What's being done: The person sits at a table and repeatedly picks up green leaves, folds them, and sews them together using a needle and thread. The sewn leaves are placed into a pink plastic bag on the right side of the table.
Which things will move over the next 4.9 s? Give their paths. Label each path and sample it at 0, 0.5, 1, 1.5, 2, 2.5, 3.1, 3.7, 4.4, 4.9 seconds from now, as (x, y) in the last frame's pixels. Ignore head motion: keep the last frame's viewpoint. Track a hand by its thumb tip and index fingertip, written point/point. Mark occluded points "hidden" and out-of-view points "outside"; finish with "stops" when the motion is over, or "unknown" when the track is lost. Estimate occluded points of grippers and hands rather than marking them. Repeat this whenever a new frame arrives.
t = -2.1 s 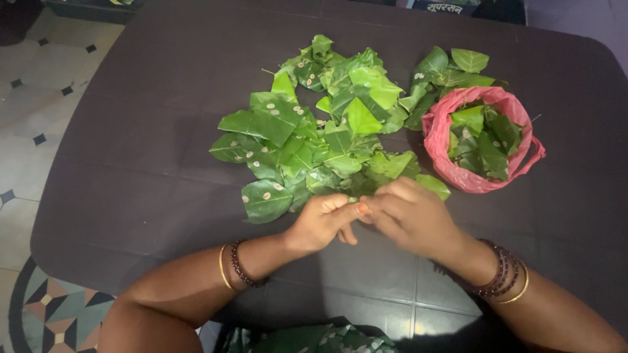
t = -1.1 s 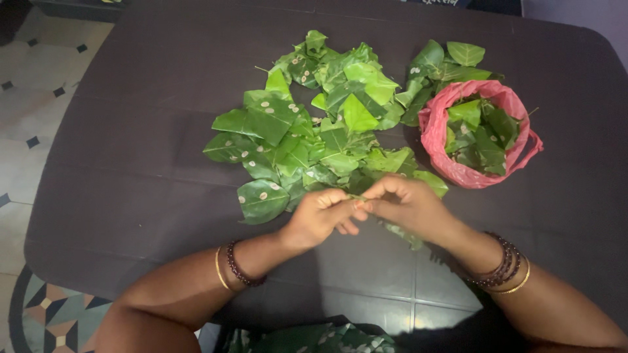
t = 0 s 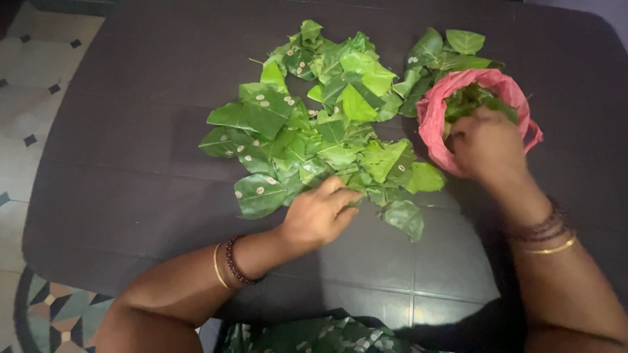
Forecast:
small green leaf piece: hidden (354, 188) (357, 192) (355, 190) (355, 203) (353, 195) (359, 194) (452, 110) hidden hidden
left hand: (355, 212)/(359, 195) (349, 207)/(349, 202) (342, 190)/(346, 181) (358, 204)/(357, 205) (349, 201)/(357, 206) (359, 202)/(362, 209) (352, 199)/(361, 200) (352, 205)/(356, 179) (356, 210)/(361, 193) (354, 210)/(361, 196)
right hand: (457, 134)/(456, 133) (453, 126)/(454, 127) (370, 196)/(364, 179) (365, 194)/(370, 186) (370, 207)/(357, 196) (366, 198)/(365, 191) (365, 202)/(355, 189) (469, 117)/(467, 111) (442, 132)/(441, 126) (395, 168)/(385, 143)

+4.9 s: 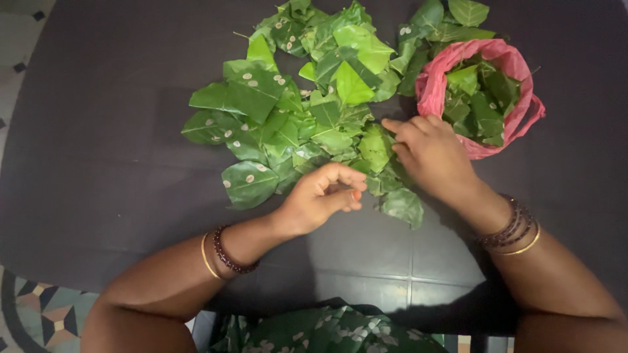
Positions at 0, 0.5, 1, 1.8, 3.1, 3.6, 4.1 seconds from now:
light green leaf: (376, 147) (371, 153) (356, 180) (348, 193) (339, 191) (345, 186) (346, 179)
left hand: (353, 194)/(360, 179) (357, 194)/(354, 156) (356, 197)/(347, 152) (362, 208)/(362, 195) (350, 180)/(354, 187) (346, 179)/(356, 178) (353, 190)/(360, 181)
right hand: (395, 149)/(385, 123) (391, 162)/(397, 155) (382, 177)/(375, 168) (371, 178)/(373, 171) (369, 195)/(362, 180) (364, 180)/(361, 173) (371, 177)/(369, 166)

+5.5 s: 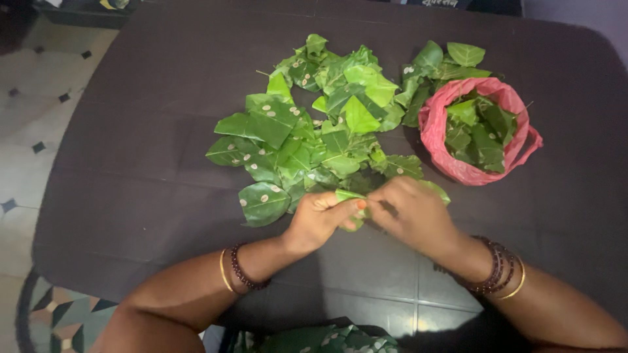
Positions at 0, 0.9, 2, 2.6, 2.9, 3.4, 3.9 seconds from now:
light green leaf: (350, 201) (345, 193) (363, 189) hidden hidden hidden hidden
dark green spotted leaf: (402, 167) (402, 167) (402, 167) (402, 167) (402, 167) (392, 168) (365, 200)
right hand: (369, 207)/(375, 198) (367, 215)/(361, 201) (388, 200)/(385, 191) (466, 131)/(465, 124) (484, 127)/(476, 120) (402, 176)/(400, 155) (373, 203)/(366, 178)

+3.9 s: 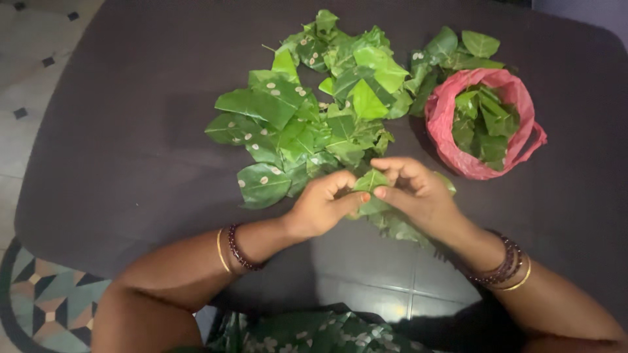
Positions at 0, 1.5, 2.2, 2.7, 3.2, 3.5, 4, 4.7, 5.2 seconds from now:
dark green spotted leaf: (371, 188) (365, 206) (366, 193) (362, 189) (357, 185) (358, 185) (356, 182) (512, 117) hidden
left hand: (364, 198)/(358, 199) (363, 199)/(365, 199) (364, 195)/(370, 192) (361, 190)/(365, 190) (360, 189)/(366, 193) (357, 190)/(364, 190) (356, 186)/(361, 189) (360, 203)/(370, 188) (360, 206)/(371, 196)
right hand: (378, 192)/(374, 165) (379, 200)/(375, 193) (379, 191)/(376, 187) (377, 192)/(372, 185) (379, 199)/(375, 189) (373, 195)/(367, 188) (372, 203)/(370, 188) (531, 121)/(530, 119) (482, 132)/(475, 123)

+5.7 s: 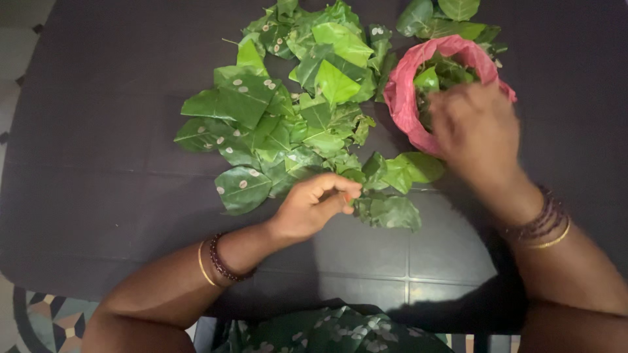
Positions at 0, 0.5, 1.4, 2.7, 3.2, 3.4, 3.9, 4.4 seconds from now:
green leaf piece: (374, 169) (358, 175) (352, 188) (349, 200) (347, 197) (343, 195) (349, 193) (358, 186)
left hand: (345, 198)/(355, 189) (337, 185)/(342, 164) (350, 189)/(353, 188) (351, 190)/(354, 197) (352, 186)/(355, 194) (349, 183)/(350, 193) stops
right hand: (433, 104)/(439, 104) (375, 169)/(378, 160) (366, 187)/(366, 181) (364, 195)/(362, 185) (361, 193)/(361, 187) (361, 201)/(359, 190) (364, 203)/(359, 191) (365, 197)/(364, 186)

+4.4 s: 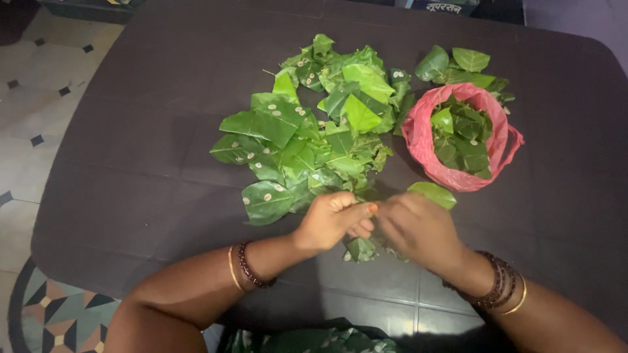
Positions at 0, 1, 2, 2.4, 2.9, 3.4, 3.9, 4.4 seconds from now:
pink plastic bag: (458, 136) (458, 136) (487, 128) (478, 147) stops
bright green leaf pieces: hidden hidden hidden hidden hidden hidden (372, 171) (374, 202)
left hand: (368, 207)/(365, 217) (365, 209)/(366, 217) (367, 221)/(375, 214) (347, 183)/(353, 171) (339, 177)/(344, 156) (344, 182)/(349, 161) (353, 180)/(356, 170) (375, 226)/(382, 212)
right hand: (381, 220)/(381, 209) (376, 213)/(376, 207) (472, 147)/(478, 148) (455, 167)/(466, 170) (394, 191)/(407, 193) (388, 194)/(392, 185) (391, 196)/(392, 177) (390, 210)/(390, 192)

